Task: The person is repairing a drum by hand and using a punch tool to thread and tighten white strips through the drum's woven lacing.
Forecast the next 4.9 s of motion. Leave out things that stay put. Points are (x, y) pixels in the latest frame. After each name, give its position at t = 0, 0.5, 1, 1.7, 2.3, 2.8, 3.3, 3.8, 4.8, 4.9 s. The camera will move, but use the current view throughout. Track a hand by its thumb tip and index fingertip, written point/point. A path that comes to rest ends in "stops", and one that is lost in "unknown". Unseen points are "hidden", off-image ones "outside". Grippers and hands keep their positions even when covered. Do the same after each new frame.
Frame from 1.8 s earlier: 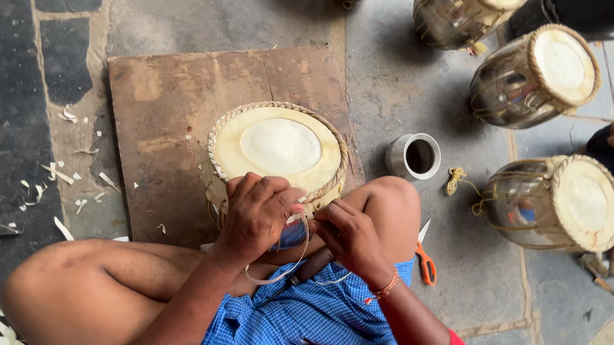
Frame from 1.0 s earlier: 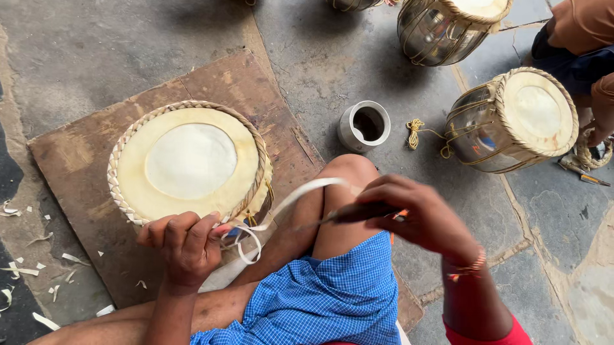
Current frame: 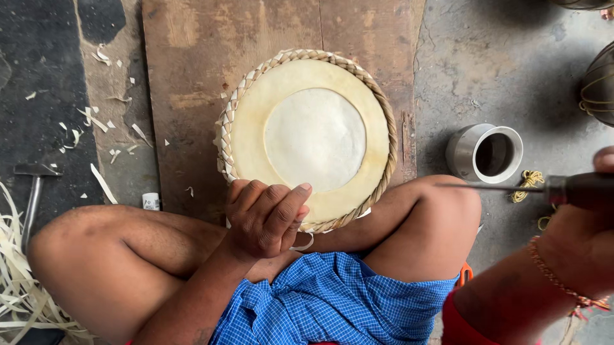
drum with cream head and braided rim: (307, 141) (293, 126) (286, 123) (291, 140) (308, 157) (309, 150) stops
wooden-handled punch tool: (566, 190) (358, 135) (317, 117) (301, 185) (311, 202) stops
white lacing strip: (307, 243) (301, 229) (295, 214) (283, 263) (280, 289) (302, 260) (302, 258) (227, 296) (262, 282) (261, 282)
left hand: (308, 204)/(308, 184) (298, 188)/(299, 171) (287, 172)/(291, 148) (290, 200)/(289, 183) (306, 248)/(295, 235) (302, 237)/(302, 242) (297, 250)/(309, 236) (301, 275)/(310, 255) (296, 244)/(299, 240) (297, 243)/(299, 240)
right hand: (553, 188)/(566, 173) (420, 117)/(409, 102) (365, 45)/(344, 44) (326, 146)/(306, 150) (295, 259)/(295, 254) (301, 274)/(301, 272) (369, 270)/(370, 260) (306, 287)/(304, 277) (319, 271)/(323, 262) (317, 271)/(321, 262)

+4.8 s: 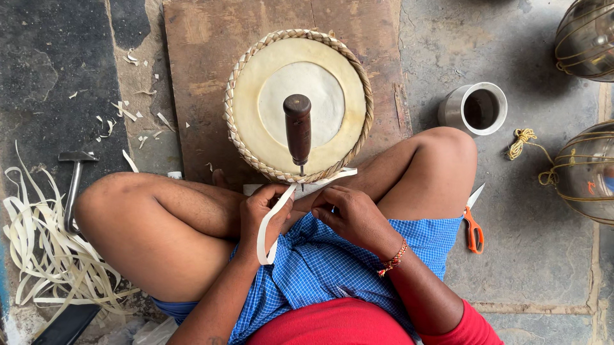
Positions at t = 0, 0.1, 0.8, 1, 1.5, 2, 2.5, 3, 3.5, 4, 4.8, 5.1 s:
drum with cream head and braided rim: (299, 106) (299, 106) (299, 106) (299, 106) (299, 106) (300, 91) (301, 100) (300, 103) (301, 97) (297, 77) (296, 65) (299, 72)
wooden-handled punch tool: (298, 132) (298, 132) (298, 132) (298, 132) (305, 124) (307, 95) (338, 204) (331, 192) (326, 181) (321, 172) stops
white lacing strip: (265, 228) (264, 229) (262, 225) (265, 224) (269, 222) (283, 208) (283, 194) (284, 206) (286, 178) (355, 96) (333, 60) (322, 79)
left hand: (293, 194)/(296, 192) (294, 193)/(296, 192) (297, 190)/(299, 183) (298, 190)/(298, 186) (295, 187)/(286, 181) (309, 179)/(317, 156) (305, 169)/(309, 148) (299, 171)/(297, 153) (301, 164)/(302, 147) (303, 126)/(307, 107) (310, 117)/(303, 102) (310, 116)/(302, 101)
right hand: (314, 214)/(318, 208) (313, 214)/(316, 208) (314, 185)/(311, 186) (321, 183)/(319, 182) (296, 92)/(284, 81) (289, 66)/(296, 40) (325, 223)/(311, 199) (311, 176)/(318, 154) (319, 142)/(316, 132) (388, 50)/(365, 53) (311, 82)/(314, 81) (377, 50)/(375, 74)

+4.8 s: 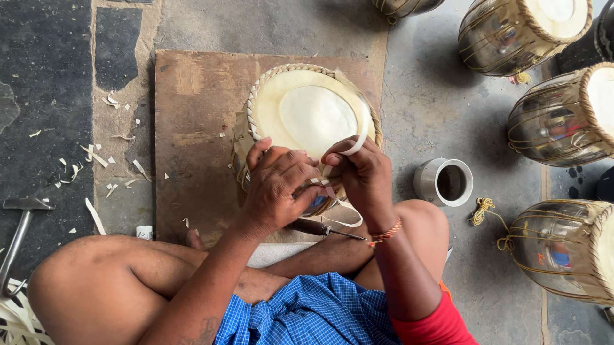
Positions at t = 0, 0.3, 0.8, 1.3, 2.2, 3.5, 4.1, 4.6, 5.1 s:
drum with cream head and braided rim: (309, 132) (312, 139) (311, 140) (317, 133) (331, 154) (315, 137) (321, 165) stops
wooden-handled punch tool: (317, 228) (317, 228) (304, 258) (579, 207) (516, 174) hidden (323, 184) stops
white lacing strip: (357, 144) (346, 161) (331, 167) (349, 167) (355, 177) (359, 70) (359, 70) (329, 286) (342, 275)
left hand: (323, 186)/(318, 172) (323, 184)/(318, 172) (316, 184)/(311, 172) (314, 196)/(311, 180) (330, 220)/(322, 195) (301, 187)/(299, 181) (302, 199)/(304, 188) (293, 216)/(286, 203) (299, 240)/(298, 253)
right hand: (327, 154)/(329, 152) (390, 131)/(386, 150) (318, 270)/(310, 243) (547, 211)/(584, 195) (578, 156)/(575, 139) (308, 131)/(304, 142) (327, 260)/(332, 250) (308, 258)/(305, 268) (364, 261)/(367, 263)

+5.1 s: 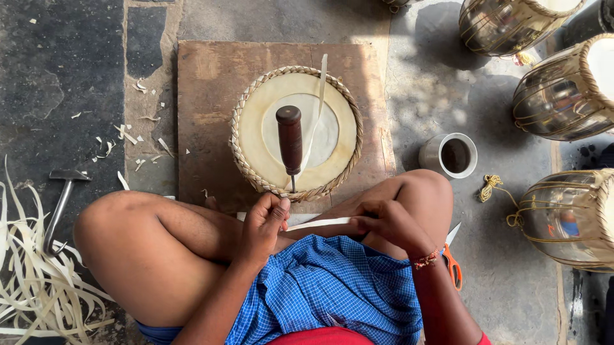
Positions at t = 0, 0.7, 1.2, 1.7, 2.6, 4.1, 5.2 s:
wooden-handled punch tool: (290, 143) (290, 143) (290, 143) (290, 143) (285, 132) (284, 138) (288, 128)
white lacing strip: (317, 223) (274, 228) (275, 226) (285, 223) (290, 226) (289, 224) (278, 223)
left hand: (285, 202)/(285, 215) (297, 219)/(297, 213) (296, 216)/(301, 215) (284, 205)/(285, 204) (288, 205)/(284, 205) (296, 198)/(291, 203) (293, 199)/(283, 205)
right hand: (348, 220)/(352, 223) (307, 217)/(307, 205) (308, 212)/(310, 200) (309, 164)/(318, 141) (260, 134)/(271, 90) (303, 202)/(305, 199) (264, 115)/(276, 79)

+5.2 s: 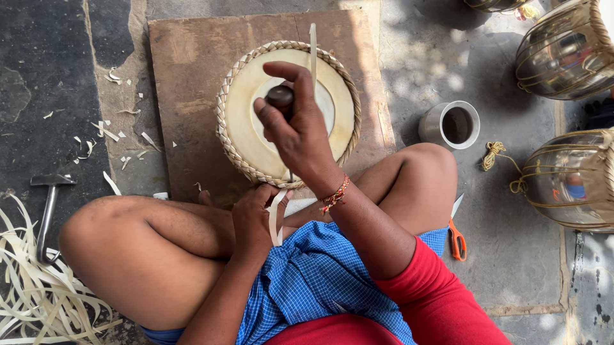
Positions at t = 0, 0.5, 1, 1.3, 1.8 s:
wooden-handled punch tool: (283, 117) (287, 108) (364, 61) (366, 159) (334, 227)
white lacing strip: (274, 216) (285, 220) (318, 150) (310, 143) (308, 124)
left hand: (289, 191)/(279, 197) (300, 195)/(309, 174) (293, 188)/(312, 183) (294, 188)/(315, 179) (289, 188)/(293, 170)
right hand: (257, 104)/(268, 63) (290, 102)/(279, 78) outside/(353, 14) (350, 177)/(365, 119) (324, 223)/(322, 211)

